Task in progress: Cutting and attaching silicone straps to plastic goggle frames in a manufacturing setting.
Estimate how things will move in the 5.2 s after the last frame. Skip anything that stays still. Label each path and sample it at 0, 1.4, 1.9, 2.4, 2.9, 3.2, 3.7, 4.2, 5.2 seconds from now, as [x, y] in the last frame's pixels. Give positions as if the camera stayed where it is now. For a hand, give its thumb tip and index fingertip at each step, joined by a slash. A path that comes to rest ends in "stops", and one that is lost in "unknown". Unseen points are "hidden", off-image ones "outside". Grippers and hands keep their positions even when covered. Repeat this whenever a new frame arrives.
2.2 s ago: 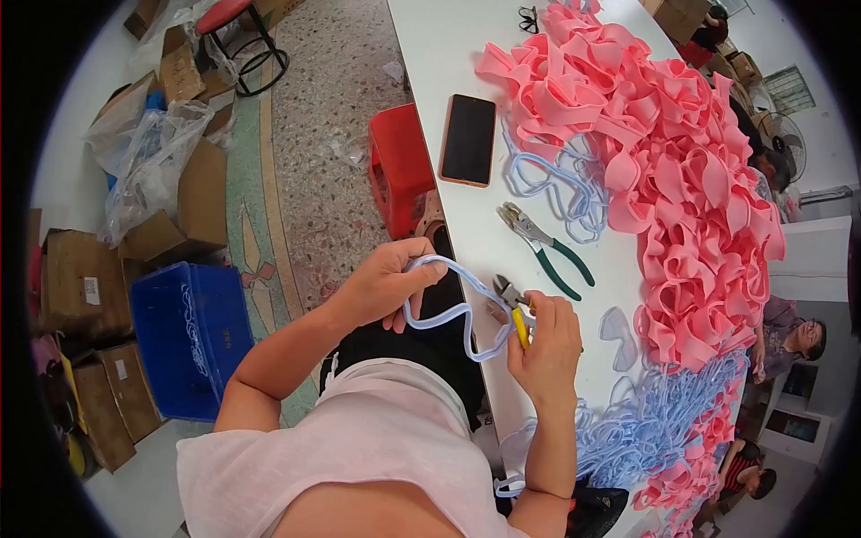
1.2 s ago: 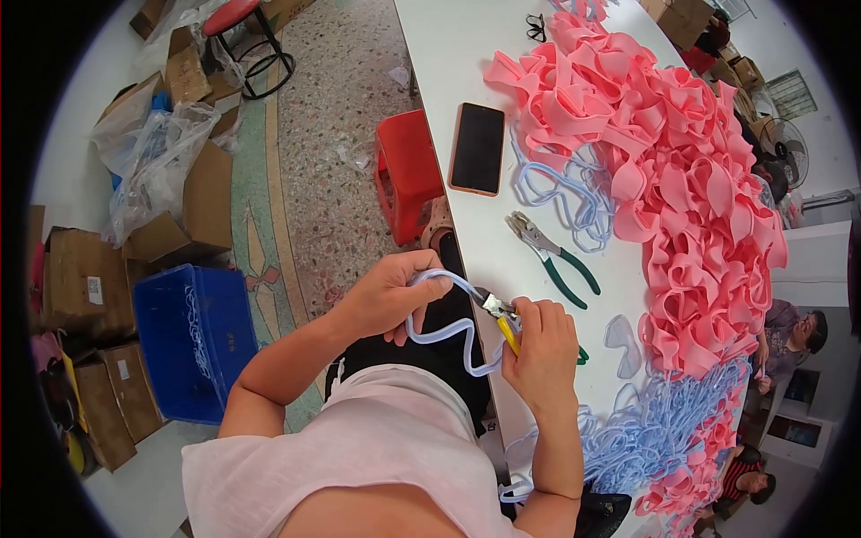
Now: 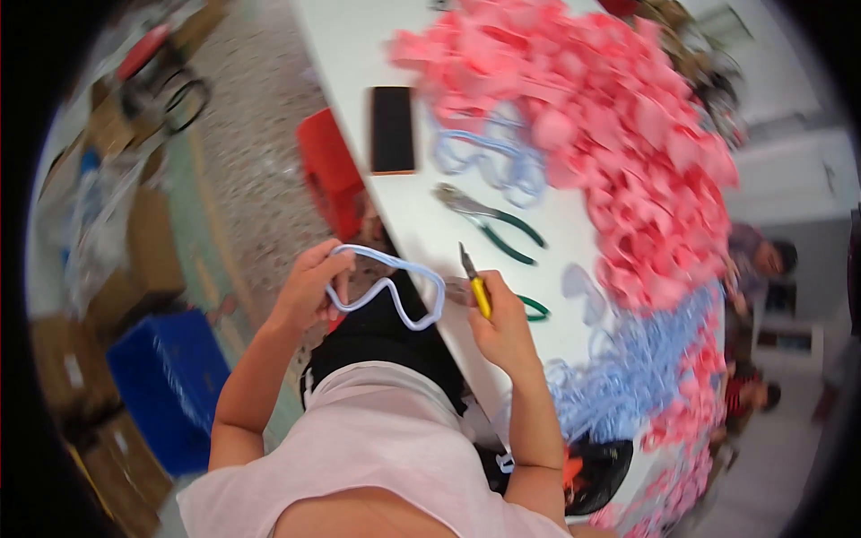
yellow-handled cutters: [475, 284] [687, 384] [498, 364] [482, 302] [443, 304] [440, 304] [416, 310] [386, 315] [568, 321]
light blue goggle frame: [386, 284] [499, 201] [499, 201] [499, 201] [499, 201] [499, 201] [499, 201] [499, 201] hidden
light blue goggle frame: hidden [642, 319] [468, 270] [423, 266] [412, 318] [411, 320] [391, 333] [366, 343] [458, 153]
left hand: [349, 253]/[348, 269] [508, 279]/[524, 262] [471, 283]/[516, 275] [411, 311]/[431, 283] [390, 327]/[412, 342] [393, 326]/[414, 346] [363, 332]/[393, 360] [323, 343]/[366, 372] [480, 203]/[474, 192]
right hand: [479, 307]/[475, 285] [661, 363]/[672, 364] [482, 334]/[487, 338] [488, 318]/[491, 281] [480, 306]/[462, 279] [478, 304]/[461, 279] [442, 305]/[440, 298] [408, 311]/[397, 301] [560, 337]/[568, 320]

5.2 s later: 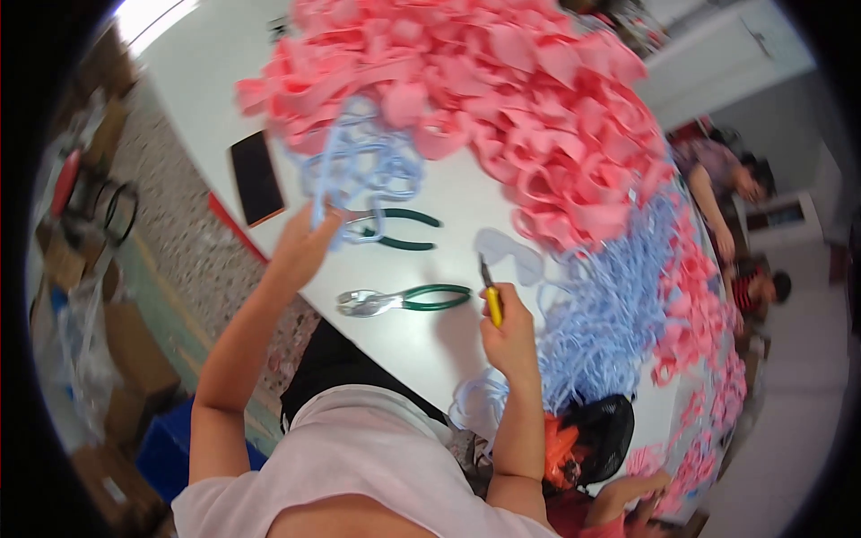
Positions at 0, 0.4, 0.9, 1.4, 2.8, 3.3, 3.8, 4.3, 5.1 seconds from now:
yellow-handled cutters: [491, 293] [561, 279] [606, 244] [670, 324] [693, 307] [688, 329] [430, 376] [444, 311] [325, 297]
light blue goggle frame: [330, 168] [361, 155] [361, 155] [361, 155] [361, 155] [361, 155] hidden hidden hidden
light blue goggle frame: hidden hidden hidden hidden [652, 258] [646, 262] [395, 281] [346, 341] [273, 325]
left hand: [341, 213]/[341, 203] [362, 215]/[359, 182] [365, 238]/[372, 209] [350, 238]/[355, 212] [330, 265]/[336, 238] [357, 272]/[366, 246] [347, 211]/[390, 224] [313, 357]/[347, 321] [304, 350]/[310, 308]
right hand: [488, 313]/[490, 292] [553, 301]/[567, 289] [600, 268]/[610, 262] [658, 346]/[674, 338] [659, 290]/[685, 287] [664, 311]/[679, 313] [438, 365]/[411, 356] [425, 326]/[404, 319] [343, 326]/[328, 287]

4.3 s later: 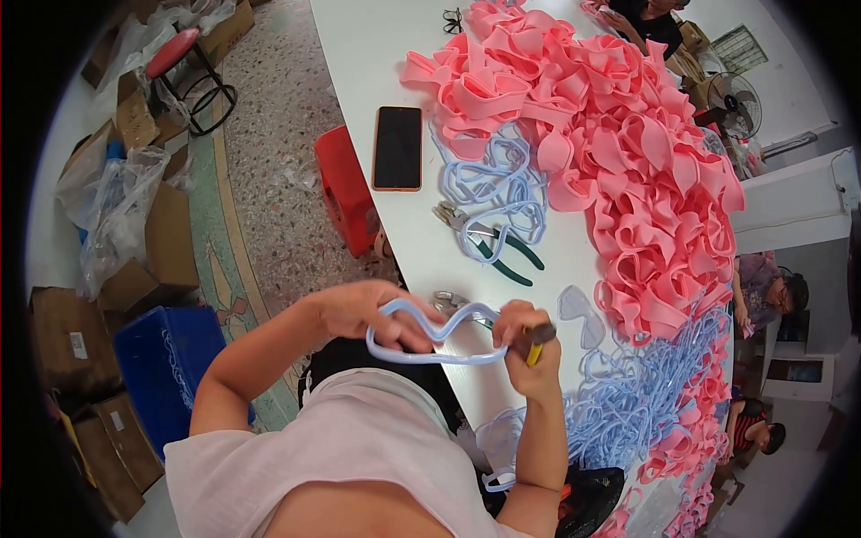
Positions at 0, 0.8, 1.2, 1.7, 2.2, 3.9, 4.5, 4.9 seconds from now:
yellow-handled cutters: [537, 342] [431, 286] [420, 298] [408, 299] [361, 305] [610, 361] [697, 454] [685, 464]
light blue goggle frame: [437, 334] [372, 289] [375, 291] [367, 297] [325, 308] hidden hidden hidden
left hand: [402, 335]/[437, 315] [397, 325]/[412, 289] [404, 338]/[413, 298] [399, 343]/[405, 303] [352, 336]/[354, 320] [543, 381]/[554, 372] [531, 353]/[539, 347] [528, 348]/[534, 345]
right hand: [510, 348]/[505, 336] [434, 318]/[440, 278] [432, 325]/[431, 287] [422, 325]/[420, 294] [376, 324]/[370, 303] [596, 380]/[612, 377] [692, 429]/[697, 434] [690, 442]/[693, 446]

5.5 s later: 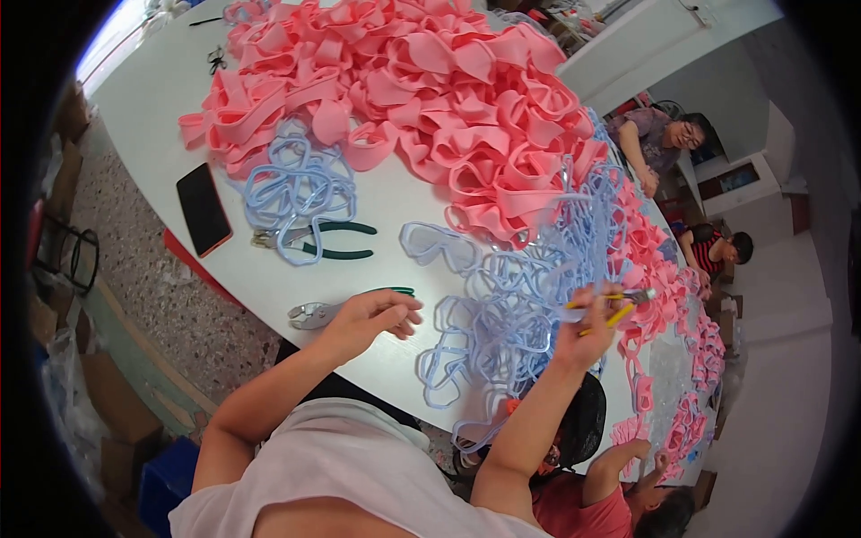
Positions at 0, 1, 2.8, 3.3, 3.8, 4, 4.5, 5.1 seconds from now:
yellow-handled cutters: [619, 305] [432, 261] [305, 318] [292, 326] [240, 347] [234, 349] [233, 356] [238, 355]
light blue goggle frame: [589, 262] [354, 330] [268, 326] [252, 336] [216, 368] [211, 373] [213, 379] [220, 374]
left hand: [401, 305]/[415, 303] [343, 354]/[365, 323] [295, 355]/[290, 313] [283, 360]/[273, 321] [246, 382]/[228, 348] [241, 386]/[223, 352] [240, 389]/[225, 359] [238, 382]/[231, 359]
right hand: [607, 303]/[618, 303] [394, 294]/[404, 254] [325, 345]/[309, 304] [314, 348]/[296, 317] [272, 358]/[244, 336] [263, 363]/[235, 339] [256, 370]/[240, 353] [256, 361]/[244, 348]

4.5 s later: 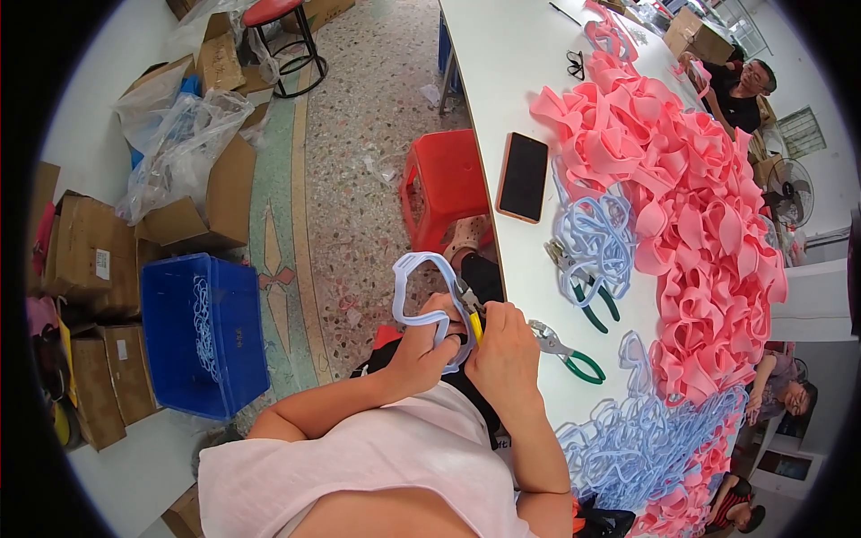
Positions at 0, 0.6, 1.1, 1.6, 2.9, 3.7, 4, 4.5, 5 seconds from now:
yellow-handled cutters: [472, 311] [448, 303] [530, 311] [614, 383] [633, 343] [563, 337] [558, 338] [480, 333] [609, 367]
light blue goggle frame: [432, 308] [413, 299] [462, 288] [615, 241] hidden hidden hidden hidden hidden
light blue goggle frame: hidden hidden hidden hidden [621, 357] [541, 338] [538, 342] [460, 341] [574, 257]
left hand: [453, 339]/[466, 308] [427, 321]/[435, 298] [482, 302]/[486, 282] [583, 274]/[588, 257] [594, 334]/[595, 349] [542, 290]/[528, 304] [538, 290]/[524, 304] [454, 288]/[442, 307] [556, 217]/[549, 239]
right hand: [479, 337]/[487, 317] [458, 321]/[461, 304] [522, 337]/[524, 312] [601, 394]/[612, 381] [616, 367]/[609, 348] [576, 361]/[584, 337] [570, 360]/[577, 341] [500, 348]/[500, 336] [597, 386]/[603, 364]

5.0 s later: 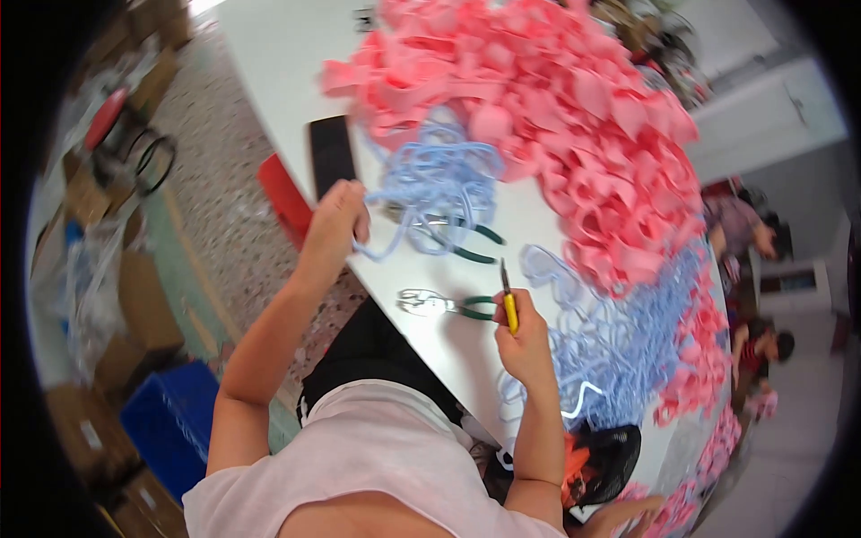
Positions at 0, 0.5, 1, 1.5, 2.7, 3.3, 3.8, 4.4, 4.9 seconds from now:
yellow-handled cutters: [509, 300] [643, 315] [696, 355] [588, 351] [438, 297] [329, 320] [492, 295] [637, 322] [713, 358]
light blue goggle frame: [394, 215] [475, 158] [475, 158] hidden hidden hidden hidden hidden hidden
light blue goggle frame: hidden hidden [656, 344] [504, 287] [395, 297] [297, 337] [404, 170] [449, 146] [449, 146]
left hand: [360, 185]/[367, 210] [439, 216]/[442, 193] [450, 233]/[457, 212] [487, 269]/[521, 286] [427, 336]/[426, 306] [327, 350]/[325, 327] [407, 176]/[436, 193] [449, 245]/[457, 238] [453, 254]/[463, 250]
right hand: [506, 325]/[500, 300] [623, 330]/[635, 326] [675, 337]/[685, 338] [544, 335]/[568, 326] [443, 319]/[447, 290] [351, 334]/[343, 314] [480, 319]/[480, 298] [626, 340]/[636, 337] [695, 344]/[701, 347]

